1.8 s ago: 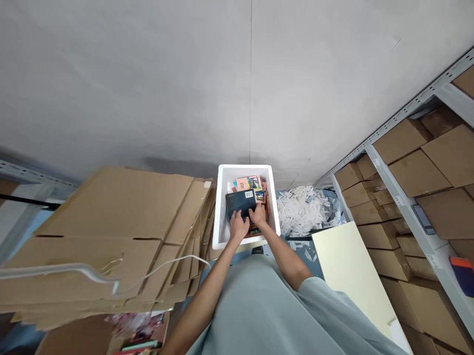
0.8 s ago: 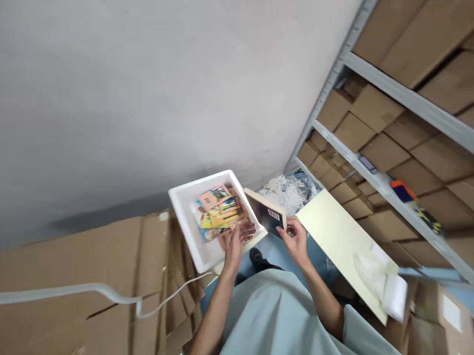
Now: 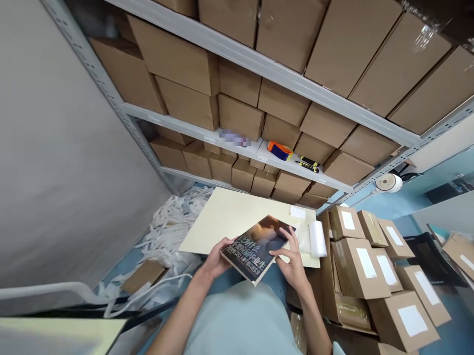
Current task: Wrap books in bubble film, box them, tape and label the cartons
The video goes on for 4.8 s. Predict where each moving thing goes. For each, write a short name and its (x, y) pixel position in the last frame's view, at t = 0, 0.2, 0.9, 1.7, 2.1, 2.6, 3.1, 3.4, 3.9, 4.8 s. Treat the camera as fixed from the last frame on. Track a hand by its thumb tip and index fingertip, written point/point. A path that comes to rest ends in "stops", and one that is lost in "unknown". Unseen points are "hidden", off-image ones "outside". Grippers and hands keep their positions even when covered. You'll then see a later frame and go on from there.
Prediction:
dark paperback book with Chinese title: (258, 248) (265, 229) (264, 197) (273, 205) (272, 212) (280, 205) (278, 212) (277, 212) (275, 214) (275, 217)
left hand: (233, 241)/(239, 240) (249, 229)/(254, 223) (252, 197)/(248, 197) (261, 206)/(254, 203) (269, 211)/(262, 219) (279, 216)/(275, 211) (271, 212)/(265, 218) (271, 212)/(267, 217) (269, 215)/(262, 222) (268, 216)/(264, 218)
right hand: (273, 254)/(267, 255) (285, 234)/(279, 232) (280, 201)/(280, 198) (291, 206)/(287, 200) (285, 210)/(284, 207) (280, 209)/(276, 212) (291, 212)/(284, 215) (291, 212)/(285, 216) (289, 214)/(284, 218) (290, 216)/(284, 220)

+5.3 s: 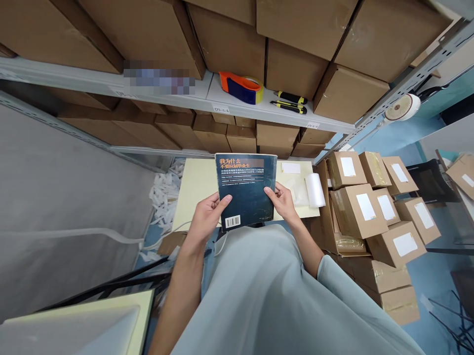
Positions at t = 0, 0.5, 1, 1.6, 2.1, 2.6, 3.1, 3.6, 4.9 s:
left hand: (234, 196)/(237, 193) (239, 196)/(242, 194) (239, 192)/(241, 191) (253, 203)/(253, 190) (198, 199)/(201, 196) unknown
right hand: (264, 188)/(263, 190) (268, 186)/(269, 192) (267, 185)/(272, 174) (258, 188)/(246, 191) (279, 180)/(268, 179) (282, 181)/(270, 182) (271, 185)/(257, 184) (245, 194)/(244, 180) (284, 180)/(274, 178)

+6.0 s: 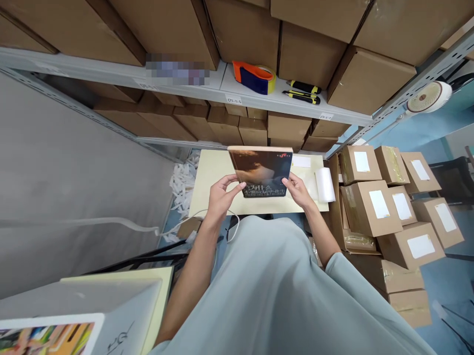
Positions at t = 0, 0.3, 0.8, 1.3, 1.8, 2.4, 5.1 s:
dark paperback book with Chinese title: (261, 172) (259, 186) (257, 177) (242, 185) (207, 168) (206, 165) (210, 165)
left hand: (247, 183)/(241, 177) (241, 182)/(239, 179) (234, 183)/(227, 172) (217, 173)/(220, 177) (190, 181)/(192, 174) (201, 175)/(202, 169) (244, 197)/(244, 189)
right hand: (282, 179)/(275, 177) (284, 188)/(274, 183) (276, 180)/(273, 178) unknown

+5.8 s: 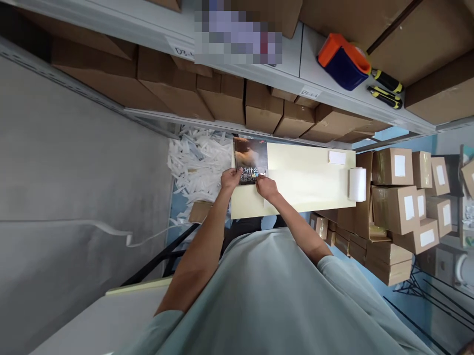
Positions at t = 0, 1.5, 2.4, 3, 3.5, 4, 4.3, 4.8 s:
dark paperback book with Chinese title: (250, 161) (282, 184) (303, 185) (319, 183) (315, 183) (311, 183) (301, 185) (278, 186)
left hand: (242, 168)/(240, 171) (269, 193)/(266, 193) (295, 188)/(294, 189) (321, 188)/(321, 183) (312, 190)/(313, 188) (300, 186)/(297, 188) (291, 188)/(287, 189) (266, 189)/(261, 188)
right hand: (256, 183)/(254, 181) (290, 188)/(294, 184) (295, 201)/(291, 186) (322, 191)/(319, 194) (319, 190)/(318, 184) (316, 191)/(317, 184) (307, 191)/(309, 185) (290, 189)/(291, 189)

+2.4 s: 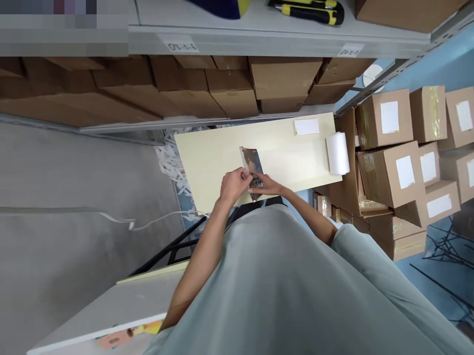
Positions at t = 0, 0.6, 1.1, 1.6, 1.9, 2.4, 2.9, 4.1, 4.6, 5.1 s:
dark paperback book with Chinese title: (253, 172) (276, 165) (275, 165) (274, 167) (262, 170) (238, 175) (236, 176) stops
roll of white bubble film: (338, 154) (338, 154) (338, 154) (338, 154) (338, 154) (338, 154) (338, 154) (309, 163) stops
yellow and black utility knife: (307, 10) (307, 10) (307, 10) (307, 10) (307, 10) (307, 10) (307, 10) (307, 10) (306, 14) (272, 151)
left hand: (247, 177)/(246, 178) (286, 170)/(289, 163) (281, 173)/(285, 169) (267, 171)/(264, 174) (254, 175)/(251, 177) (227, 181)/(223, 180) (247, 183)/(249, 176) unknown
right hand: (247, 192)/(249, 174) (289, 173)/(287, 177) (289, 171)/(288, 165) (286, 173)/(288, 165) (274, 175)/(276, 167) (254, 177)/(257, 176) (262, 172)/(264, 173) (297, 144)/(306, 124) (290, 36)/outside (272, 154)/(273, 144)

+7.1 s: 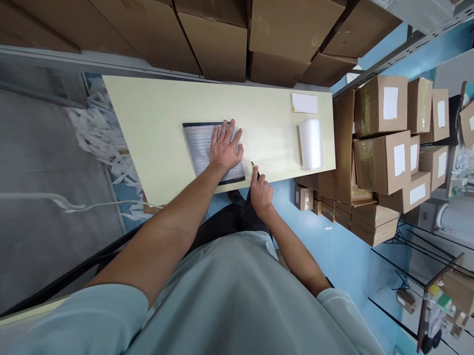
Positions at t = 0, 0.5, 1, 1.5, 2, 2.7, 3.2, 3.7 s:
roll of white bubble film: (310, 144) (310, 144) (310, 144) (310, 144) (310, 144) (294, 144) (313, 136) (341, 138)
yellow and black utility knife: (256, 173) (258, 189) (277, 155) outside outside hidden hidden hidden
left hand: (242, 149)/(245, 128) (243, 150)/(244, 129) (250, 142)/(250, 128) outside (279, 73)/(283, 62) (269, 156)/(268, 148) unknown
right hand: (258, 182)/(256, 167) (262, 199)/(258, 184) (285, 165)/(289, 148) outside outside (306, 141)/(309, 134) (313, 147)/(324, 135) (327, 141)/(334, 131)

